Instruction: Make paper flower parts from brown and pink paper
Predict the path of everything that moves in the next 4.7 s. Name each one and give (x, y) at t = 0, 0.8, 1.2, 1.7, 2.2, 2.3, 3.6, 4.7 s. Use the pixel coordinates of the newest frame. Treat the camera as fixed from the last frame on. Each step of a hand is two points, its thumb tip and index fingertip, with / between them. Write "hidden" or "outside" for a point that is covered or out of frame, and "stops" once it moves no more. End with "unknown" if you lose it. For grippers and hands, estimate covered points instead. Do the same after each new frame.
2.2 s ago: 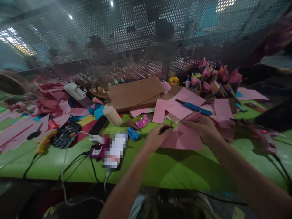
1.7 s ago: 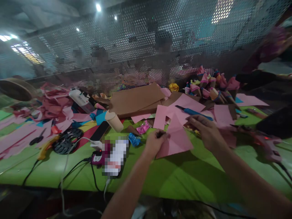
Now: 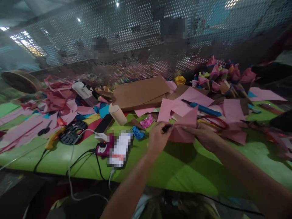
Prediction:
pink paper square with folds: (184, 127) (184, 130) (184, 131) (183, 125) (183, 126) (185, 126) (189, 121) (190, 119)
left hand: (171, 127)/(173, 127) (171, 127)/(172, 129) (171, 128)/(173, 128) (166, 128)/(171, 120) (166, 129)/(169, 121) (170, 129)/(172, 122) (178, 130)/(178, 127) (180, 131)/(180, 126)
right hand: (181, 127)/(179, 127) (176, 132)/(175, 127) (175, 132)/(174, 129) (178, 130)/(180, 129) (174, 134)/(178, 134) (173, 134)/(179, 133) (175, 127)/(182, 133) (178, 124)/(184, 133)

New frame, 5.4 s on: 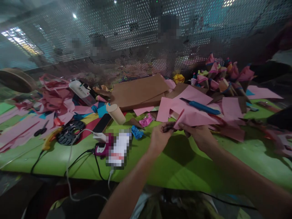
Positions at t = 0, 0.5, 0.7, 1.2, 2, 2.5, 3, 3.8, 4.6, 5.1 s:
pink paper square with folds: (192, 119) (188, 120) (188, 119) (189, 116) (195, 122) (198, 124) (187, 117) (194, 126) (189, 127) (178, 115)
left hand: (176, 131)/(177, 124) (171, 131)/(173, 121) (170, 130)/(172, 120) (169, 129)/(170, 119) (173, 133)/(179, 121) (174, 134)/(183, 121) (170, 131)/(170, 115) (170, 132)/(171, 117) (177, 126)/(178, 133) (163, 126)/(167, 122)
right hand: (177, 123)/(184, 128) (189, 117)/(191, 118) (191, 116)/(192, 114) (188, 123)/(191, 117) (189, 116)/(192, 117) (192, 117)/(192, 115) unknown

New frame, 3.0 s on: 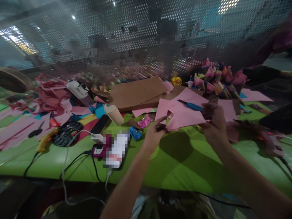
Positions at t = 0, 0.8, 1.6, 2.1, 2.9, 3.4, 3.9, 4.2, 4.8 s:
pink paper square with folds: (185, 119) (191, 127) (186, 129) (176, 116) (182, 126) (180, 129) stops
left hand: (168, 132)/(168, 117) (168, 133)/(169, 118) (174, 127)/(176, 134) (161, 127)/(165, 123) (167, 127)/(170, 126) (169, 126)/(172, 127) (167, 125)/(170, 126) (167, 124)/(169, 127) (166, 127)/(171, 125)

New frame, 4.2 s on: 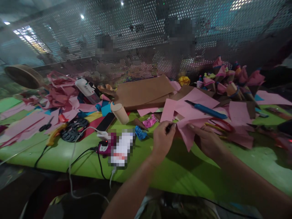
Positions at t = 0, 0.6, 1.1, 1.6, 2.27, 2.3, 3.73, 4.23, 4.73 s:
pink paper square with folds: (188, 131) (189, 132) (186, 131) (186, 130) (190, 127) (189, 127) (190, 125) stops
left hand: (174, 125)/(176, 128) (173, 127)/(178, 126) (173, 126)/(177, 126) (175, 125)/(178, 124) (179, 130)/(182, 121) (179, 130)/(182, 121) (179, 130)/(180, 122) (180, 131)/(180, 122) (180, 129)/(182, 123)
right hand: (187, 124)/(188, 129) (186, 126)/(187, 126) (186, 126)/(186, 127) (181, 131)/(180, 126) (181, 129)/(188, 132) (181, 129)/(188, 132) unknown

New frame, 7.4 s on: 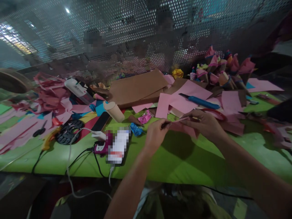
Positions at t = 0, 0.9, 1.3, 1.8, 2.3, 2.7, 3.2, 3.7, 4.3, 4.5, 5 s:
pink paper square with folds: (182, 127) (181, 125) (182, 125) (182, 125) (181, 132) (181, 132) (177, 121) (176, 127) (173, 124) (173, 126) (174, 122)
left hand: (169, 125)/(173, 124) (165, 123)/(169, 121) (168, 123)/(170, 124) (164, 122)/(165, 124) (171, 126)/(174, 126) (172, 127)/(174, 128) (165, 119)/(164, 123) (167, 120)/(169, 121) (164, 119)/(167, 115) (165, 120)/(169, 115) (167, 124)/(174, 116)
right hand: (179, 121)/(181, 120) (183, 119)/(185, 119) (181, 120)/(183, 119) (182, 120)/(184, 120) (175, 124)/(177, 125) (175, 124)/(176, 125) unknown

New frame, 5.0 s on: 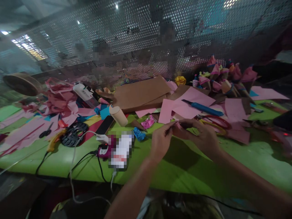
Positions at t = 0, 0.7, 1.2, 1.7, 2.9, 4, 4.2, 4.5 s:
pink paper square with folds: (178, 128) (178, 128) (179, 130) (171, 126) (175, 130) stops
left hand: (171, 129)/(178, 122) (171, 130)/(178, 121) (177, 128)/(180, 124) (164, 119)/(161, 119) (172, 122)/(166, 123) (169, 123)/(168, 122) (171, 125)/(173, 123) (172, 125)/(173, 124)
right hand: (179, 128)/(178, 124) (180, 128)/(176, 127) (180, 129)/(176, 128) (185, 123)/(185, 115) (186, 121)/(184, 120) (187, 122)/(179, 117) (179, 128)/(177, 121) (181, 125)/(180, 125)

